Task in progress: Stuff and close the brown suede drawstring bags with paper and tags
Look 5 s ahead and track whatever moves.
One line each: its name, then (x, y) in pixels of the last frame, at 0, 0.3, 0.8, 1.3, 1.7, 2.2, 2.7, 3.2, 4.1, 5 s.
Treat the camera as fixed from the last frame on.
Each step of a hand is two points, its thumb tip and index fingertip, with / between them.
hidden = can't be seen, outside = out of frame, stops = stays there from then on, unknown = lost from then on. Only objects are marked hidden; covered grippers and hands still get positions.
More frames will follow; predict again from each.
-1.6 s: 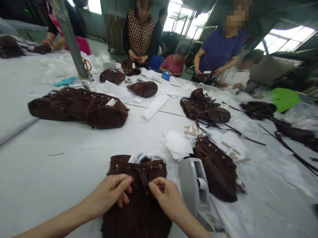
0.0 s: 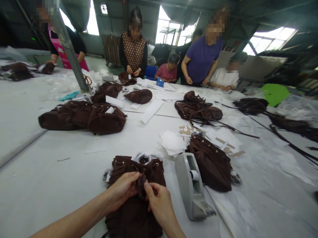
brown suede drawstring bag: (135, 198) (135, 202) (136, 201) (136, 209) (132, 207) (134, 209) (136, 210) (136, 209) stops
white wrapping paper sheet: hidden hidden hidden hidden hidden outside (136, 204) (135, 191) (147, 211) (141, 198)
left hand: (142, 173)/(143, 177) (146, 177)/(146, 181) (146, 180)/(145, 180) (139, 192)/(139, 178) (79, 212)/(75, 196) (102, 214)/(99, 211) (141, 191)/(138, 183) (143, 189)/(140, 187) (146, 187)/(144, 180) (139, 182)/(142, 179)
right hand: (147, 182)/(145, 192) (143, 186)/(142, 198) (150, 181)/(146, 191) (141, 186)/(139, 195) (137, 189)/(139, 188) (141, 190)/(142, 185) (143, 193)/(142, 186) (141, 201)/(141, 191) (151, 193)/(147, 197) (145, 184)/(144, 183)

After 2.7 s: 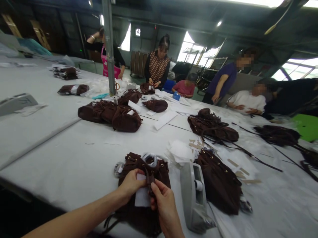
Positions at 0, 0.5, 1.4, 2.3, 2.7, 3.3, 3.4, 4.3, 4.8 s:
brown suede drawstring bag: (143, 195) (144, 194) (143, 194) (142, 193) (143, 191) stops
white wrapping paper sheet: (143, 192) (144, 179) (151, 200) (148, 188) (148, 182) (145, 179) (145, 179) (140, 183) (138, 181)
left hand: (148, 181)/(147, 176) (152, 178)/(149, 178) (153, 179)/(152, 175) (149, 173)/(151, 173) (149, 174)/(152, 175) (147, 180)/(144, 186) (146, 178)/(144, 187) (142, 179)/(144, 183) (139, 179)/(141, 179)
right hand: (152, 181)/(150, 178) (149, 188)/(148, 182) (156, 186)/(152, 190) (153, 176)/(151, 178) (154, 173)/(153, 172) (148, 185)/(147, 183) (149, 185)/(147, 180) (143, 175)/(143, 181) (141, 174)/(140, 178)

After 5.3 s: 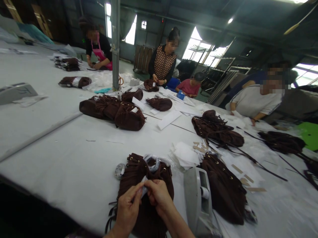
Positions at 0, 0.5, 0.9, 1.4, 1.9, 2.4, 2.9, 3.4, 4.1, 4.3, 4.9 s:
white wrapping paper sheet: (143, 186) (141, 187) (142, 187) (143, 188) (142, 195) (145, 189) (143, 192) (142, 193) (140, 193) (142, 193) (143, 190)
piece of clear tape: hidden hidden hidden hidden hidden hidden hidden (220, 225) outside outside (147, 190)
left hand: (141, 189)/(144, 182) (141, 190)/(141, 179) (142, 184)/(143, 179) (141, 194)/(146, 186) (142, 200)/(147, 186) (147, 183)/(147, 187) (145, 189)/(142, 188) (145, 191)/(141, 188) (144, 192)/(139, 187) (144, 191)/(140, 186) (145, 189)/(146, 185)
right hand: (145, 180)/(148, 187) (148, 176)/(149, 188) (147, 179)/(148, 186) (146, 181)/(149, 192) (146, 178)/(149, 189) (148, 177)/(147, 187) (206, 206)/(201, 210) (216, 226)/(212, 232) outside outside (150, 191)/(150, 196)

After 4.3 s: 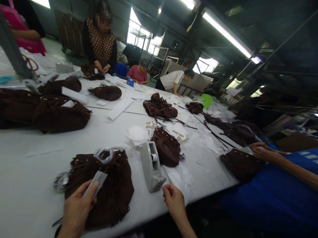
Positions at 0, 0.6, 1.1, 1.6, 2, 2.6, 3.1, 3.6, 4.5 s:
brown suede drawstring bag: (100, 189) (93, 191) (95, 188) (96, 188) stops
white wrapping paper sheet: (96, 185) (91, 182) (94, 182) (95, 178) (96, 179) (94, 181) (95, 179) (95, 182) (94, 185)
piece of clear tape: (163, 184) (94, 180) hidden hidden hidden hidden hidden hidden hidden
left hand: (97, 182)/(95, 181) (96, 180)/(98, 176) (96, 182)/(100, 177) (96, 176)/(99, 176) (95, 176)/(101, 178) (96, 178)/(93, 183) (90, 179)/(91, 181) (91, 186)/(90, 184) (91, 189)/(89, 186)
right hand: (164, 189)/(163, 195) (97, 178)/(98, 183) (96, 170)/(103, 178) (100, 173)/(107, 175) (107, 169)/(107, 180) (94, 173)/(101, 180) (91, 173)/(96, 178) (108, 172)/(112, 170) (162, 173)/(162, 178)

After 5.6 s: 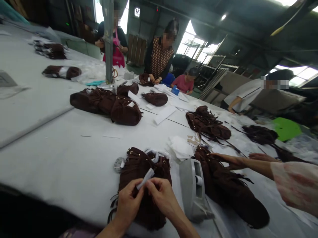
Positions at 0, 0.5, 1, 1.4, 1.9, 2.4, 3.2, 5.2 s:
brown suede drawstring bag: (144, 189) (145, 188) (145, 188) (145, 187) (146, 187) (144, 185) (109, 159) hidden
white wrapping paper sheet: (146, 179) (146, 178) (148, 180) (149, 182) (149, 181) (146, 184) (100, 177) hidden
brown suede drawstring bag: (234, 188) (234, 188) (234, 188) (234, 188) (234, 188) (234, 188) hidden (241, 192)
left hand: (144, 186)/(145, 181) (143, 186)/(144, 178) (147, 182)/(146, 181) (150, 186)/(149, 186) (152, 182)/(151, 191) (123, 173)/(118, 169) (72, 163)/(71, 150) unknown
right hand: (146, 181)/(146, 192) (145, 177)/(149, 190) (148, 178)/(146, 183) (151, 184)/(147, 186) (153, 182)/(150, 186) (162, 176)/(161, 170) (122, 165)/(127, 148) (277, 205)/(267, 210)

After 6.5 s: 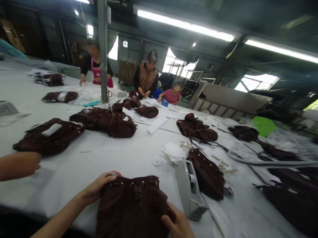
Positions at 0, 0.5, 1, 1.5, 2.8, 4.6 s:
brown suede drawstring bag: (132, 210) (140, 191) (139, 182) (140, 191) (139, 200) (141, 192)
left hand: (118, 176)/(122, 174) (124, 182)/(134, 171) (133, 174)/(129, 172) (127, 170)/(121, 174) (144, 179)/(146, 185) (147, 188)/(147, 191)
right hand: (163, 213)/(160, 197) (160, 186)/(157, 184) (158, 190)/(162, 183) (155, 171)/(160, 175) (149, 177)/(145, 175) (177, 153)/(177, 154)

